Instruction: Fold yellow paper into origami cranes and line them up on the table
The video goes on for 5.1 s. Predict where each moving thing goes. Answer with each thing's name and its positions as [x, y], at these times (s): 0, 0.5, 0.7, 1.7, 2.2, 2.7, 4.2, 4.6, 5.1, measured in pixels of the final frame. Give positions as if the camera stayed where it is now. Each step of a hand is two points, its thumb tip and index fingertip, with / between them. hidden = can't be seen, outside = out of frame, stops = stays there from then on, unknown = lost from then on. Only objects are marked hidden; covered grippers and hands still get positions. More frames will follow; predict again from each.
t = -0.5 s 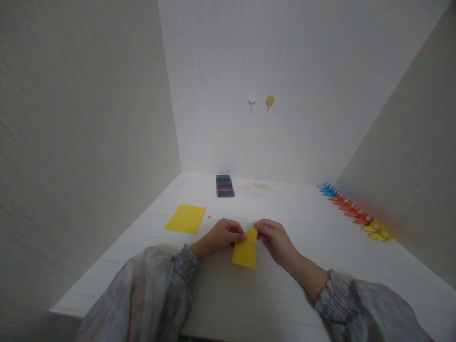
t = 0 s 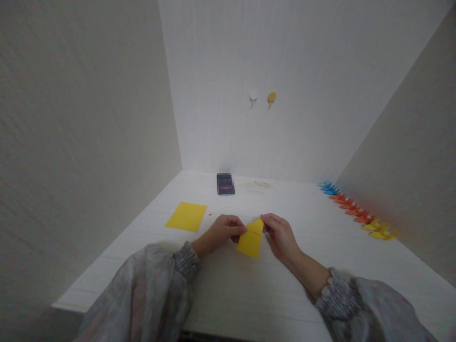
folded yellow paper: [251, 239] [250, 237] [250, 238] [252, 236] [250, 226] [250, 220] [248, 237] stops
left hand: [247, 229]/[244, 232] [247, 227]/[243, 230] [247, 228]/[245, 231] [246, 223]/[246, 227] [245, 222]/[241, 224] [245, 222]/[246, 218] [247, 228]/[247, 231] [245, 227]/[246, 231] [244, 224]/[245, 227]
right hand: [263, 215]/[264, 225] [253, 227]/[247, 229] [253, 227]/[248, 229] [255, 226]/[254, 231] [262, 219]/[255, 216] [253, 229]/[250, 224] [253, 230]/[248, 228] [255, 232]/[247, 229] [256, 233]/[245, 228]

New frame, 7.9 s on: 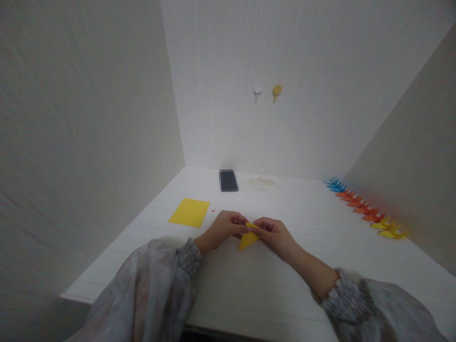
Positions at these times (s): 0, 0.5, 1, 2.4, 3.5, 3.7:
folded yellow paper: [249, 237] [248, 237] [249, 237] [247, 228] [248, 226] [247, 223]
left hand: [252, 230]/[248, 226] [251, 225]/[249, 227] [250, 226]/[248, 227] [246, 218]/[245, 220] [247, 216]/[244, 219] [245, 214]/[241, 217]
right hand: [252, 228]/[251, 230] [253, 229]/[250, 230] [252, 229]/[250, 231] [259, 221]/[258, 224] [263, 216]/[261, 224] [264, 210]/[259, 218]

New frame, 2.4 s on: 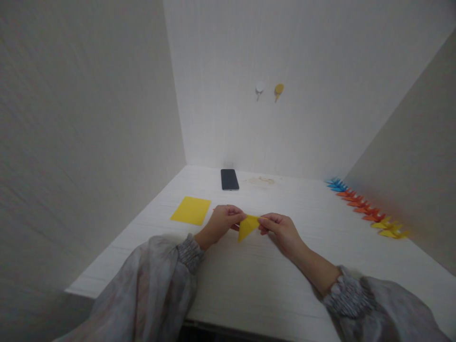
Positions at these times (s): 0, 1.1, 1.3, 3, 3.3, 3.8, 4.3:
left hand: [247, 216]/[246, 217] [248, 214]/[245, 216] [245, 212]/[242, 215] [245, 222]/[241, 223] [241, 215]/[239, 218] [248, 215]/[244, 218] [249, 226]/[248, 221]
right hand: [259, 219]/[259, 222] [263, 214]/[262, 222] [265, 208]/[260, 216] [236, 183]/[241, 185] [243, 182]/[244, 187] [245, 218]/[247, 221] [250, 223]/[249, 226]

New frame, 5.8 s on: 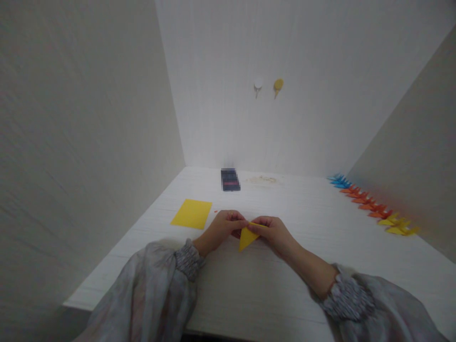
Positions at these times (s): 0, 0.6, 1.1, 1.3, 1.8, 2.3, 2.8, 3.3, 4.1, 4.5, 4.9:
folded yellow paper: [249, 236] [249, 232] [249, 234] [249, 232] [247, 231] [247, 233] [247, 234] [248, 233] [244, 226] stops
left hand: [250, 222]/[246, 225] [251, 221]/[248, 223] [252, 224]/[248, 224] [251, 223]/[248, 223] [247, 213]/[247, 225] [248, 214]/[246, 225] [249, 222]/[246, 224] [248, 221]/[246, 222] [242, 216]/[240, 218] [244, 218]/[241, 220] [244, 219]/[242, 222]
right hand: [249, 225]/[248, 229] [251, 223]/[252, 226] [251, 224]/[253, 227] [251, 223]/[253, 227] [251, 224]/[254, 228] [250, 224]/[254, 228] [251, 224]/[250, 227] [252, 223]/[249, 226] [265, 209]/[259, 218] [257, 217]/[257, 224] [255, 219]/[256, 224]

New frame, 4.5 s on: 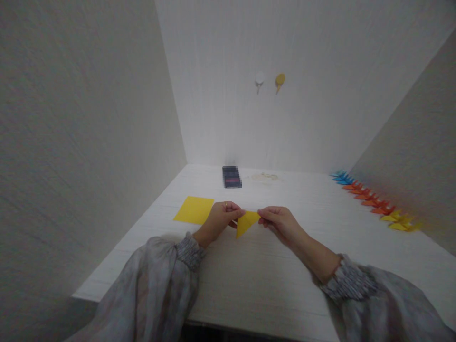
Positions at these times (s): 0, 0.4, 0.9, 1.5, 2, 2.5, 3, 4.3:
folded yellow paper: [247, 220] [247, 222] [250, 231] [245, 223] [244, 220] [246, 218] [251, 220] [252, 222]
left hand: [246, 212]/[242, 214] [245, 213]/[243, 216] [251, 219]/[249, 221] [245, 214]/[243, 216] [241, 210]/[239, 213] [244, 208]/[241, 212] [250, 211]/[248, 213] [249, 217]/[245, 203]
right hand: [258, 211]/[259, 218] [256, 213]/[257, 218] [251, 220]/[252, 223] [260, 217]/[261, 220] [264, 211]/[267, 215] [252, 213]/[252, 218] [250, 222]/[247, 221] [253, 223]/[250, 222]

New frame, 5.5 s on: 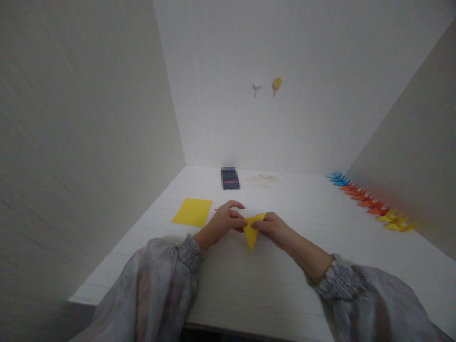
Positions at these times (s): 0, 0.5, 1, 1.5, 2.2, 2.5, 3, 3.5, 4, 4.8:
folded yellow paper: [252, 228] [251, 226] [251, 228] [249, 215] [247, 207] [248, 213] [248, 215] [252, 213] [254, 215] [253, 219]
left hand: [249, 223]/[243, 210] [246, 221]/[239, 207] [246, 216]/[243, 210] [244, 212]/[240, 211] [250, 212]/[247, 211] [249, 211]/[246, 211] [247, 213]/[245, 210] [250, 218]/[245, 207] [254, 222]/[254, 206] [252, 212]/[258, 210]
right hand: [252, 226]/[245, 226] [253, 224]/[254, 231] [253, 227]/[252, 231] [252, 215]/[249, 222] [250, 220]/[244, 216] [249, 219]/[245, 213] [250, 220]/[247, 212] [254, 218]/[247, 208] [257, 213]/[249, 204] [259, 221]/[243, 207]

